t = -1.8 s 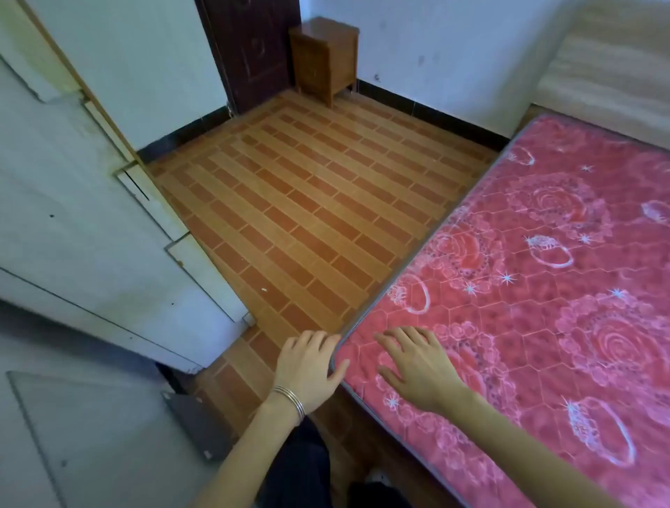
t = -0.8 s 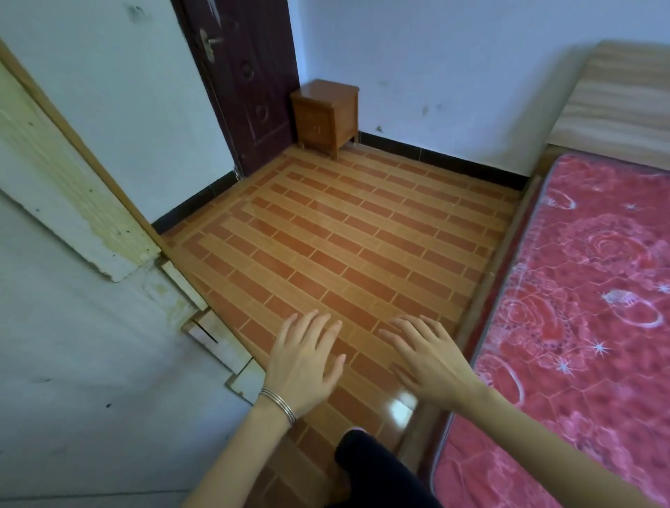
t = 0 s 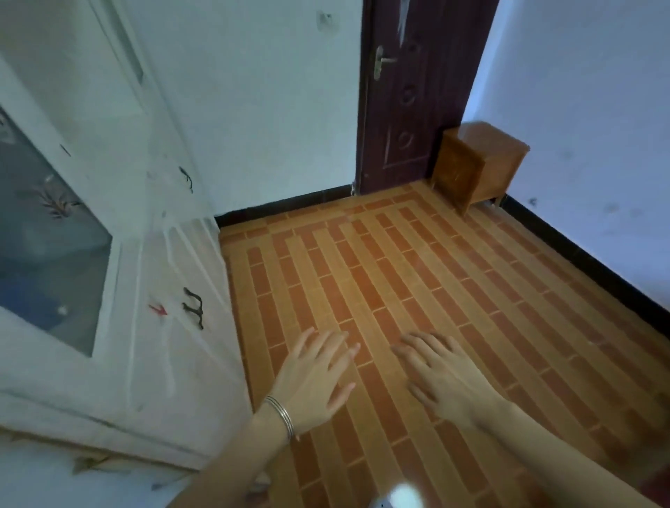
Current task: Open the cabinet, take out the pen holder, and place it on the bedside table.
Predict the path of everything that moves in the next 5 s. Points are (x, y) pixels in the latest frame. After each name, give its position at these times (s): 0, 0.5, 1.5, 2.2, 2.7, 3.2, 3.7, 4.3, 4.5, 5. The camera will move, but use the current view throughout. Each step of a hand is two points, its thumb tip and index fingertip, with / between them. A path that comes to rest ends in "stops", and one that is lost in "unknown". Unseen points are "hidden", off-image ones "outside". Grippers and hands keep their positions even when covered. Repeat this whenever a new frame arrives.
white cabinet door with glass pane and stickers: (120, 37) (120, 37) (120, 37) (120, 37) (120, 37) (120, 37) outside outside outside outside
left hand: (354, 380)/(350, 349) (323, 250)/(315, 232) (287, 131)/(275, 122) (212, 91)/(200, 87) (148, 43)/(132, 35) outside (78, 1)/outside outside outside (138, 18)/outside
right hand: (404, 381)/(397, 349) (361, 246)/(350, 227) (315, 125)/(304, 121) (230, 86)/(217, 81) (170, 52)/(156, 42) (107, 5)/outside outside (102, 1)/outside (112, 7)/outside outside

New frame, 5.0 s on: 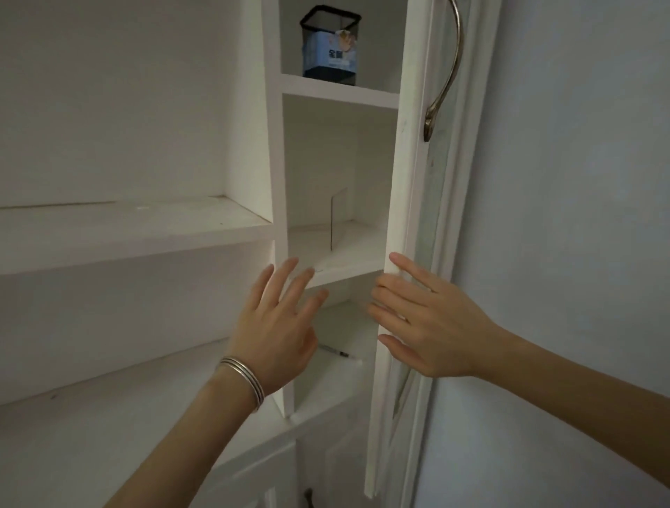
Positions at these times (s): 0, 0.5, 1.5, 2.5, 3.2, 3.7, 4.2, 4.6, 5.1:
white cabinet door with glass pane and stickers: (427, 189) (555, 192) (539, 140) (539, 140) (539, 140) (539, 140) (539, 140) (539, 140) hidden
black mesh pen holder with blue label: (330, 47) (330, 47) (330, 47) (330, 47) (325, 57) (363, 44) (479, 304) hidden hidden
left hand: (303, 333)/(314, 293) (489, 415)/(466, 368) (527, 337)/(505, 302) (311, 115)/(308, 91) (310, 101)/(310, 75) (321, 93)/(316, 67) (409, 319)/(407, 287) outside unknown
right hand: (379, 327)/(382, 301) (603, 352)/(587, 323) (643, 313)/(605, 281) (373, 90)/(370, 54) (349, 25)/(346, 17) (387, 3)/outside (501, 282)/(506, 267) unknown

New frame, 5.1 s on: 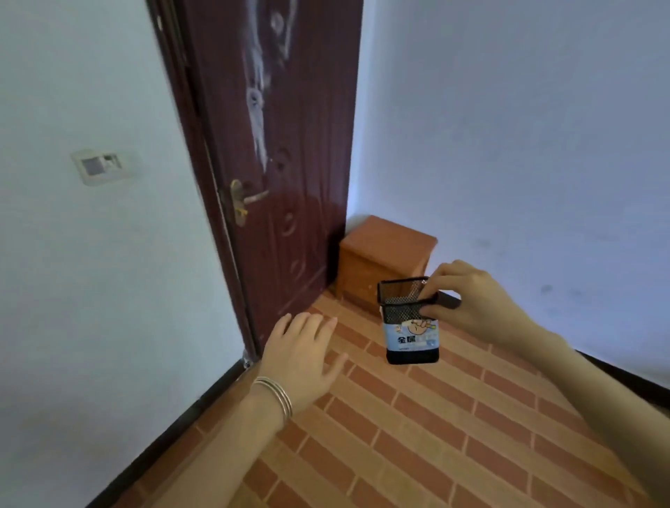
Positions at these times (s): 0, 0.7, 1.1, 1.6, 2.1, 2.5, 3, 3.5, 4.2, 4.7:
black mesh pen holder with blue label: (409, 322) (479, 270) (429, 215) (429, 188) (426, 184) (423, 185) (424, 209) (424, 223) (426, 223) (427, 205)
left hand: (344, 350)/(329, 326) (430, 269)/(422, 259) (387, 216)/(384, 211) (397, 188)/(393, 189) (405, 182)/(401, 186) (408, 182)/(410, 178) (404, 217)/(407, 214) (402, 235)/(407, 231) (402, 239)/(407, 235) (415, 212)/(420, 208)
right hand: (421, 311)/(422, 303) (488, 262)/(490, 256) (438, 206)/(440, 203) (434, 181)/(436, 180) (431, 181)/(432, 179) (428, 183)/(428, 183) (429, 212)/(428, 211) (429, 224)/(429, 224) (433, 232)/(430, 228) (432, 215)/(435, 207)

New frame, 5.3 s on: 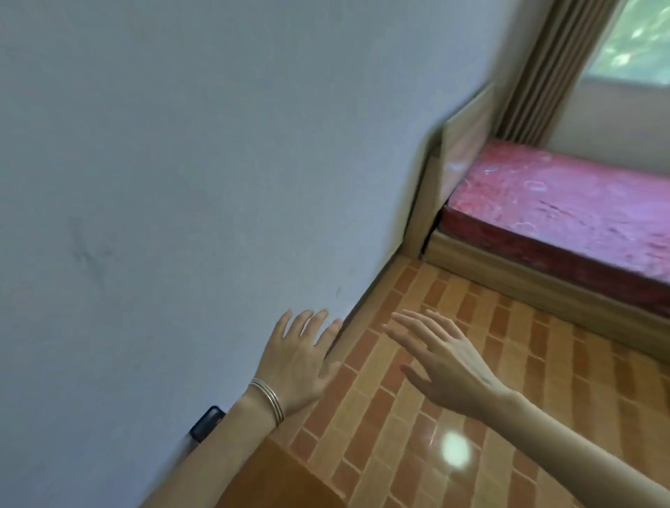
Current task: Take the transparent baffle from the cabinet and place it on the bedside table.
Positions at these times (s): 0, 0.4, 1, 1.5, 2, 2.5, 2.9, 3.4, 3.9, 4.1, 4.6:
left hand: (337, 362)/(331, 328) outside unknown
right hand: (397, 364)/(384, 325) outside unknown

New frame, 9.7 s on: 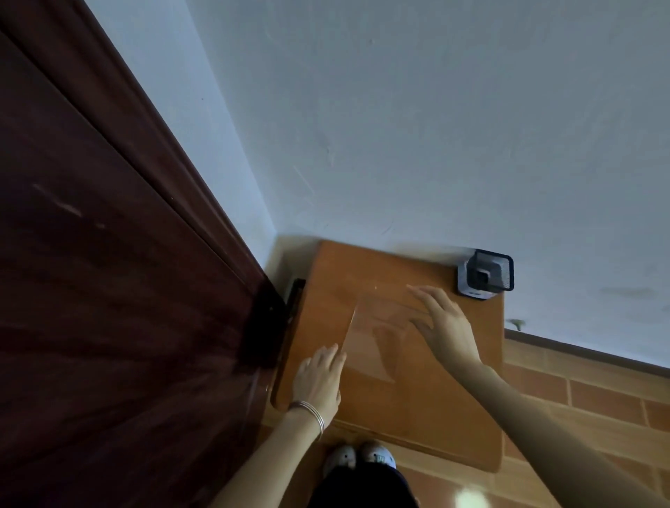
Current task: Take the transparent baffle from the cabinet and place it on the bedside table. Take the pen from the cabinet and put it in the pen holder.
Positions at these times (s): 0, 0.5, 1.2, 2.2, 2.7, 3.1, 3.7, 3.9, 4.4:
transparent L-shaped acrylic baffle: (377, 335) (371, 320) (351, 241) (347, 240) (347, 240) hidden hidden hidden hidden
left hand: (340, 380)/(345, 341) (339, 363)/(326, 328) (337, 360)/(325, 334) (335, 328)/(336, 315) outside unknown
right hand: (414, 317)/(412, 293) (373, 381)/(369, 352) (351, 284)/(343, 270) (374, 299)/(368, 271) outside unknown

